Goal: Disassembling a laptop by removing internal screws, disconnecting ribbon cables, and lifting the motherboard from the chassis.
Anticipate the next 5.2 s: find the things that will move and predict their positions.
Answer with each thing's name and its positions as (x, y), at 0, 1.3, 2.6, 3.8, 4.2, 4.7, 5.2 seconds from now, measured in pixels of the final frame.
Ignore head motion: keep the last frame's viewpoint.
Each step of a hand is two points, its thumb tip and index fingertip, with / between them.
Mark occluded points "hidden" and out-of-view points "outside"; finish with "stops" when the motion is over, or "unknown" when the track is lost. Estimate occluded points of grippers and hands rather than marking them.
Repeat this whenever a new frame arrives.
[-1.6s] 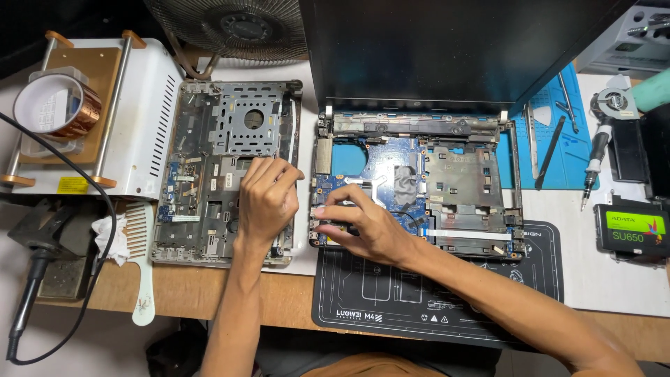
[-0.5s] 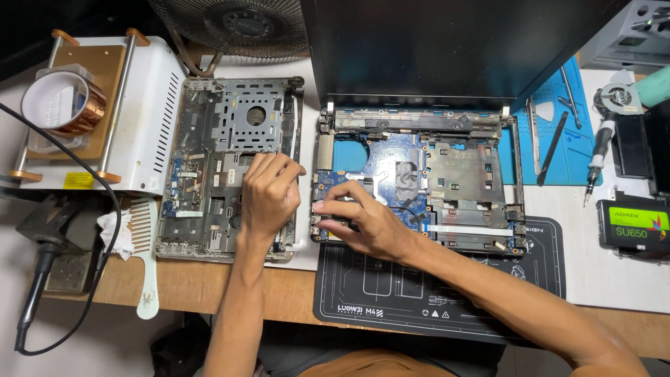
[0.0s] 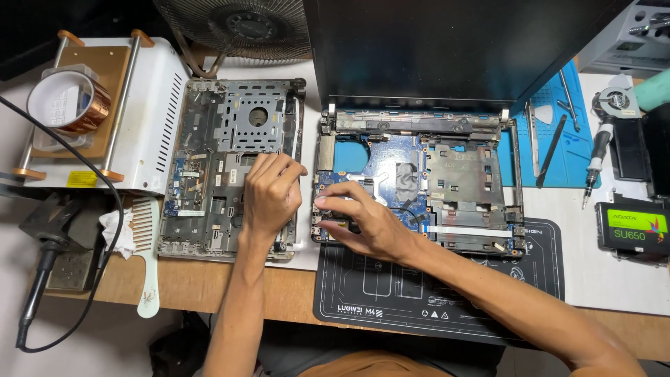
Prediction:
black precision screwdriver with silver cap: (320, 204) (321, 201) (325, 198) (335, 190) (346, 188) (364, 175) (373, 168)
left hand: (286, 167)/(302, 178) (286, 168)/(302, 178) (296, 170)/(307, 182) (312, 186)/(320, 184) (303, 178)/(315, 180) (330, 193)/(334, 187) (333, 179)/(333, 178)
right hand: (324, 225)/(315, 202) (327, 222)/(317, 200) (327, 218)/(319, 190) (330, 209)/(324, 190) (336, 202)/(335, 184) (355, 185)/(358, 168) (363, 175)/(370, 162)

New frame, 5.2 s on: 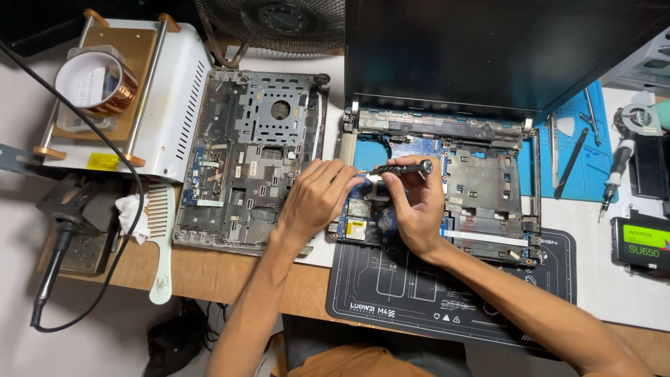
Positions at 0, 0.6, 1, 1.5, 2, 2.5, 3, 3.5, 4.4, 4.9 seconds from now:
black precision screwdriver with silver cap: (402, 169) (400, 174) (403, 174) (405, 173) (410, 162) (408, 165) (407, 166) (391, 170) (390, 170) (376, 177)
left hand: (359, 177)/(358, 176) (360, 177)/(365, 175) (364, 177)/(365, 176) (364, 176)/(363, 176) (349, 168)/(348, 167) (360, 172)/(360, 168) (361, 173)/(362, 170) (356, 174)/(360, 171) (349, 167)/(356, 162) (329, 164)/(345, 156)
right hand: (391, 175)/(399, 162) (384, 175)/(400, 168) (386, 170)/(403, 169) (388, 168)/(405, 170) (401, 164)/(412, 155) (400, 171)/(407, 158) (401, 172)/(407, 162) (384, 175)/(387, 163) (386, 176)/(388, 164) (368, 188)/(367, 174)

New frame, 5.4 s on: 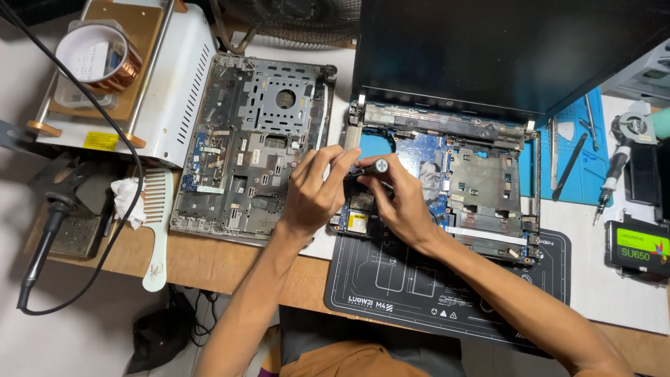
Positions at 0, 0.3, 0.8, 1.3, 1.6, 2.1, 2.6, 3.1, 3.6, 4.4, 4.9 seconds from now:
black precision screwdriver with silver cap: (371, 168) (354, 166) (348, 155) (347, 156) (344, 155) (349, 155) hidden hidden hidden hidden (352, 151)
left hand: (337, 158)/(359, 152) (333, 162)/(355, 156) (329, 164)/(351, 151) (325, 162)/(347, 149) (322, 163)/(345, 147) (326, 165)/(352, 149) (323, 163)/(354, 148) stops
right hand: (368, 178)/(362, 163) (356, 177)/(358, 167) (341, 169)/(349, 161) (340, 168)/(345, 159) (336, 172)/(336, 157) (341, 166)/(344, 154) (338, 173)/(338, 157) (344, 169)/(341, 160) (345, 168)/(342, 148) (345, 173)/(346, 157) (344, 167)/(337, 149)

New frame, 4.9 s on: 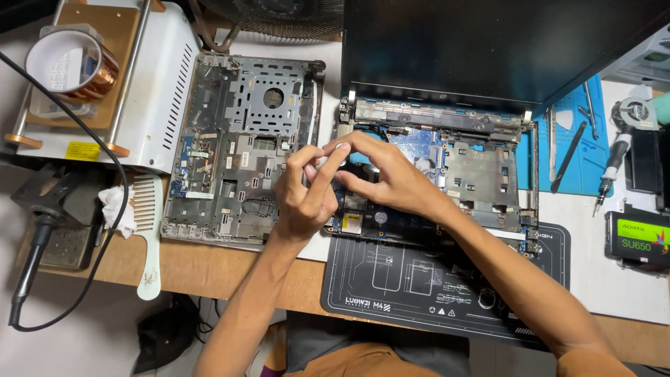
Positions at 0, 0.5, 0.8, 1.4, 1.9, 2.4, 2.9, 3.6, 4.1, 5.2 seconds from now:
black precision screwdriver with silver cap: (341, 154) (381, 110) (384, 109) (365, 126) (392, 106) (497, 144) (484, 192) (545, 183) (589, 173) (575, 241)
left hand: (307, 166)/(344, 149) (315, 165)/(334, 142) (342, 162)/(338, 149) (336, 158)/(333, 153) (348, 162)/(341, 155) (378, 183)/(375, 181) (348, 175)/(344, 175) (358, 211)/(348, 202) (419, 224)/(438, 219) (424, 223)/(449, 228)
right hand: (333, 171)/(326, 153) (370, 124)/(372, 98) (375, 119)/(378, 92) (360, 138)/(357, 110) (389, 112)/(389, 88) (492, 147)/(500, 127) (467, 187)/(476, 180) (524, 179)/(539, 172) (568, 175)/(593, 164) (556, 243)/(604, 240)

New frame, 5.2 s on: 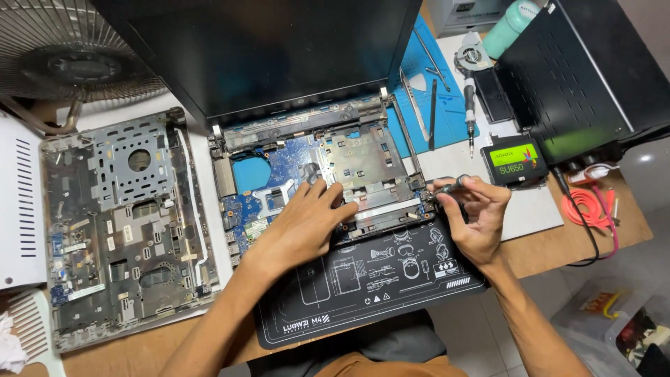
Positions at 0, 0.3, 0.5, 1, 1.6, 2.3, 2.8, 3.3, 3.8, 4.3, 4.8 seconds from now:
black precision screwdriver with silver cap: (449, 188) (455, 187) (449, 184) (447, 186) (447, 186) (446, 183) (449, 181) (447, 188) (447, 185) (449, 198) (437, 204)
left hand: (325, 224)/(349, 220) (359, 222)/(364, 214) (385, 230)/(386, 222) (401, 232)/(405, 221) (398, 230)/(398, 219) (396, 229)/(396, 220) (395, 229)/(395, 220) (392, 229)/(394, 220) (391, 226)/(392, 218) (395, 222)/(390, 207) (391, 218)/(388, 216)
right hand: (438, 196)/(468, 180) (439, 195)/(476, 179) (429, 194)/(470, 178) (441, 193)/(469, 177) (439, 195)/(467, 179) (431, 193)/(466, 173) (444, 190)/(471, 169) (438, 194)/(468, 178) (438, 191)/(470, 173) (440, 202)/(454, 190) (428, 211)/(442, 198)

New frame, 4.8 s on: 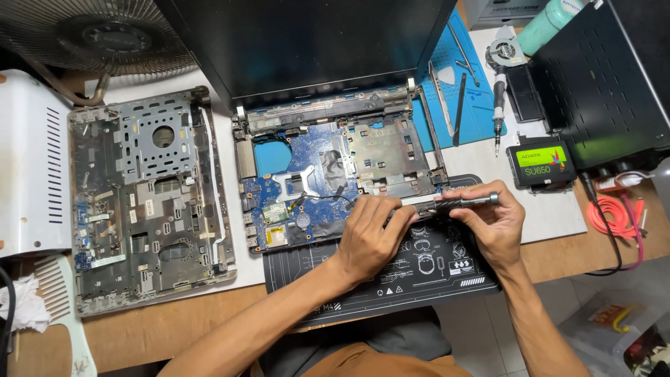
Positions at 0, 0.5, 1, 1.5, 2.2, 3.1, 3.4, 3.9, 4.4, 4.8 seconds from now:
black precision screwdriver with silver cap: (461, 203) (492, 184) (497, 170) (477, 185) (460, 188) (473, 187) (482, 185) (479, 187) (480, 188) (486, 186)
left hand: (414, 213)/(410, 211) (436, 240)/(412, 222) (411, 216)/(400, 207) (412, 217)/(401, 209) (411, 219)/(401, 212) (410, 218)/(401, 213) (401, 210)/(392, 201) (341, 209)/(347, 199) (327, 202)/(381, 201) (331, 199)/(356, 201)
right hand: (451, 209)/(466, 197) (491, 188)/(495, 174) (494, 178)/(478, 172) (454, 198)/(463, 198) (444, 194)/(463, 202) (447, 190)/(459, 201) (452, 190)/(459, 197) (450, 193)/(446, 181) (452, 194)/(448, 183) (457, 190)/(451, 180)

